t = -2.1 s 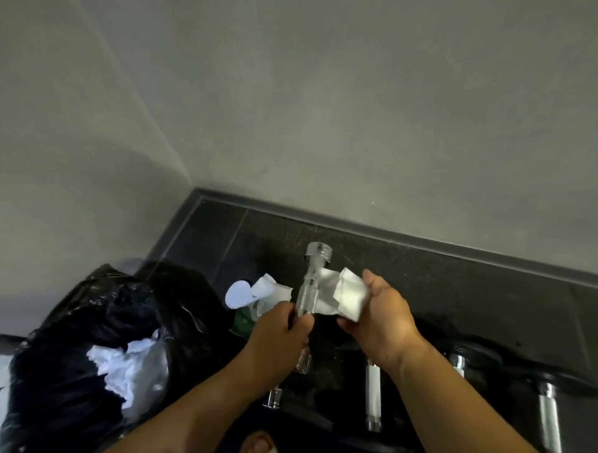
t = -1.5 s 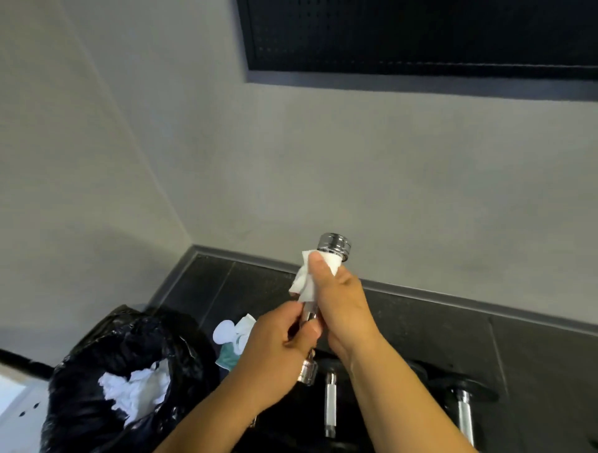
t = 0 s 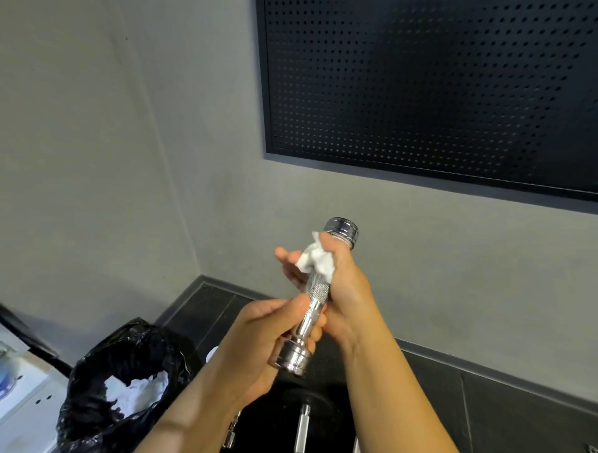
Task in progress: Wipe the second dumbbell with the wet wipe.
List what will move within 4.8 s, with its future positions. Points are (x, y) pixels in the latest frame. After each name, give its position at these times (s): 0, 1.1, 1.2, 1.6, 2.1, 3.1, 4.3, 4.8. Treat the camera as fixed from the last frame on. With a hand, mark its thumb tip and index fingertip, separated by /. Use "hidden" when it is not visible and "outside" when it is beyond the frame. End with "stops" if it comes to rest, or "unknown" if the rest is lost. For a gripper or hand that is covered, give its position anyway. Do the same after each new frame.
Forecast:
small chrome dumbbell: (316, 294) (330, 276) (326, 281) (311, 272) (296, 271) (290, 281) (275, 269) (274, 289)
white wet wipe: (317, 259) (320, 270) (314, 277) (308, 304) (292, 305) (293, 315) (318, 294) (323, 292)
left hand: (316, 297)/(329, 314) (307, 247)/(293, 272) (332, 233)/(319, 261) (320, 226)/(317, 238) (301, 225)/(304, 234) (300, 256)/(299, 264) (278, 257)/(271, 252) (281, 268)/(287, 278)
right hand: (309, 237)/(299, 252) (310, 260)/(307, 272) (303, 266)/(300, 280) (283, 301)/(272, 306) (277, 316)/(269, 317) (279, 311)/(278, 324) (321, 276)/(305, 298) (324, 278)/(315, 281)

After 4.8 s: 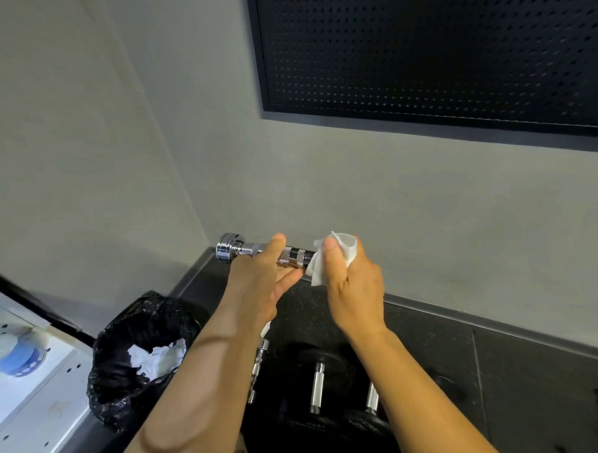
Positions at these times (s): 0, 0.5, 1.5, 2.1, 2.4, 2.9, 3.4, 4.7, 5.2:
small chrome dumbbell: (278, 255) (279, 243) (292, 265) (287, 254) (309, 271) (333, 291) (332, 285) (315, 287) (312, 292)
white wet wipe: (332, 256) (332, 255) (331, 267) (363, 253) (361, 220) (360, 223) (362, 218) (339, 241) (341, 244)
left hand: (285, 233)/(292, 243) (287, 228)/(289, 236) (302, 249)/(310, 250) (300, 239)/(299, 245) (326, 266)/(319, 252) (350, 277)/(365, 299) (340, 270)/(332, 288) (333, 268)/(329, 275) (328, 278)/(327, 268)
right hand: (332, 240)/(323, 245) (338, 234)/(320, 263) (331, 240)/(312, 252) (384, 227)/(329, 255) (390, 188)/(337, 205) (345, 206)/(327, 226) (332, 218)/(335, 221) (357, 236)/(322, 230) (333, 224)/(320, 231)

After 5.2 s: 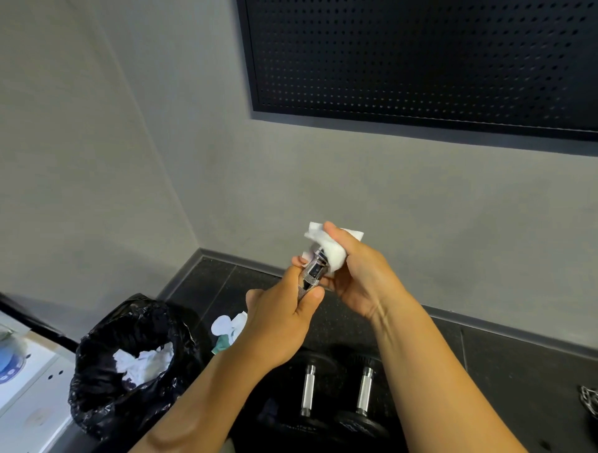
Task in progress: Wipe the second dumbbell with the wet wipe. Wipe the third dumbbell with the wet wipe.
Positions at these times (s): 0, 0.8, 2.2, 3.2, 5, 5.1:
small chrome dumbbell: (301, 293) (299, 295) (252, 313) (262, 360) (251, 364) (251, 364)
white wet wipe: (330, 245) (344, 256) (266, 323) (266, 366) (297, 376) (307, 373)
left hand: (317, 279)/(316, 269) (318, 279)/(317, 278) (264, 303)/(269, 309) (268, 354)/(267, 360) (288, 378)/(289, 380) (301, 384)/(302, 389)
right hand: (321, 225)/(309, 232) (338, 239)/(318, 247) (272, 312)/(259, 305) (267, 355)/(260, 353) (296, 365)/(294, 364) (305, 365)/(303, 362)

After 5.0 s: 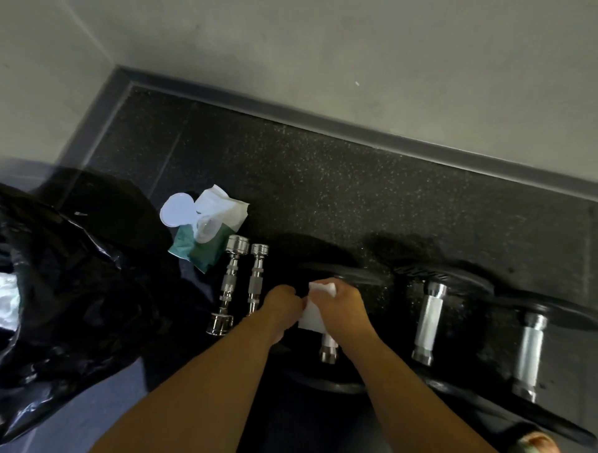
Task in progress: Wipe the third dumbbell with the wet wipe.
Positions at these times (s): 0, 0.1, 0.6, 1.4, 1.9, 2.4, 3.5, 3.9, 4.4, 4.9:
white wet wipe: (315, 307) (335, 305) (371, 298) (402, 375) hidden hidden hidden hidden hidden hidden
black plate dumbbell with chrome handle: (332, 330) (332, 330) (328, 321) (261, 362) hidden hidden hidden hidden hidden hidden
left hand: (297, 300)/(299, 298) (319, 309)/(321, 310) (338, 325)/(330, 315) (305, 371)/(306, 339) unknown
right hand: (313, 289)/(307, 286) (329, 291)/(326, 287) (375, 303)/(356, 277) (414, 368)/(357, 334) unknown

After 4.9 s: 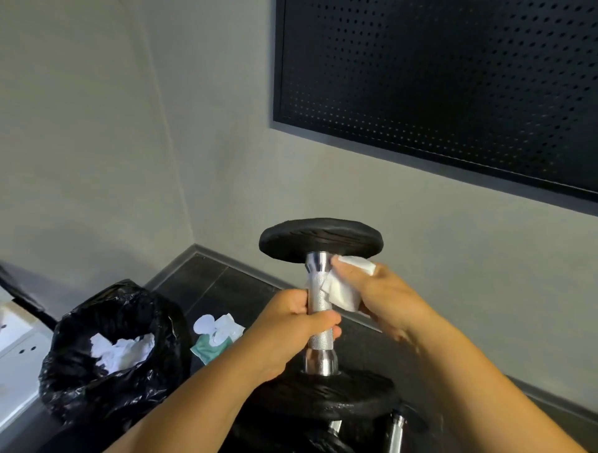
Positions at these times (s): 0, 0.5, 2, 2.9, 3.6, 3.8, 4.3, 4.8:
white wet wipe: (345, 282) (335, 323) (289, 321) (268, 340) (304, 273) (275, 268) (268, 362) (276, 363)
black plate dumbbell with chrome handle: (320, 315) (307, 297) (289, 286) (277, 293) (266, 304) (271, 316) (277, 326) (285, 324)
left hand: (336, 318)/(339, 307) (325, 297)/(322, 286) (306, 266)/(303, 270) (297, 274)/(290, 282) (257, 267)/(279, 276) (273, 268)/(291, 279) (253, 264)/(298, 302) (263, 263)/(305, 301)
right hand: (330, 259)/(319, 271) (309, 300)/(330, 306) (281, 330)/(288, 315) (265, 323)/(277, 320) (299, 276)/(301, 285) (276, 273)/(271, 262) (270, 360)/(254, 356) (276, 366)/(261, 356)

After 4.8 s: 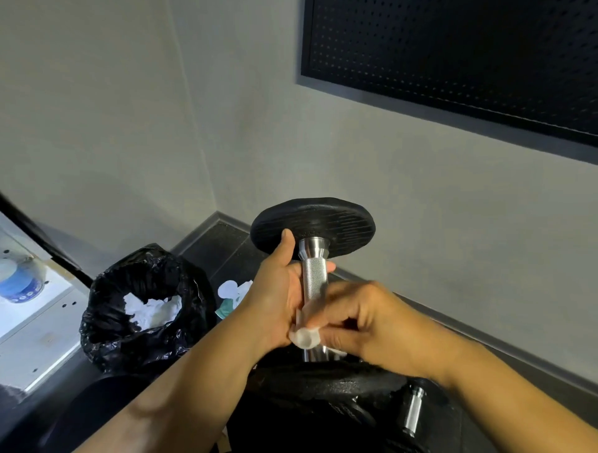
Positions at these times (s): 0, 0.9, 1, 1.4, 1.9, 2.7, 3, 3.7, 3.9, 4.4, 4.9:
white wet wipe: (307, 336) (348, 222) (352, 226) (332, 293) (330, 258) (340, 224) (335, 223) (317, 278) (319, 235) (356, 254) (299, 306)
black plate dumbbell with chrome handle: (315, 295) (340, 293) (338, 292) (332, 290) (329, 288) (331, 286) (327, 281) (319, 272) (319, 267) (306, 254) (279, 268)
left hand: (292, 230)/(337, 272) (339, 235)/(360, 266) (344, 235)/(364, 269) (332, 233)/(360, 258) (326, 232)/(352, 252) (324, 230)/(355, 259) (334, 231)/(350, 253) (319, 222)/(342, 242) (315, 214)/(340, 229) (311, 207)/(323, 223) (306, 215)/(303, 235)
right hand: (307, 339)/(291, 328) (361, 227)/(363, 228) (370, 226)/(370, 225) (336, 296)/(318, 283) (334, 259)/(320, 249) (353, 215)/(341, 210) (353, 210)/(345, 210) (320, 275)/(303, 271) (321, 234)/(309, 222) (354, 253)/(348, 268) (306, 303)/(302, 301)

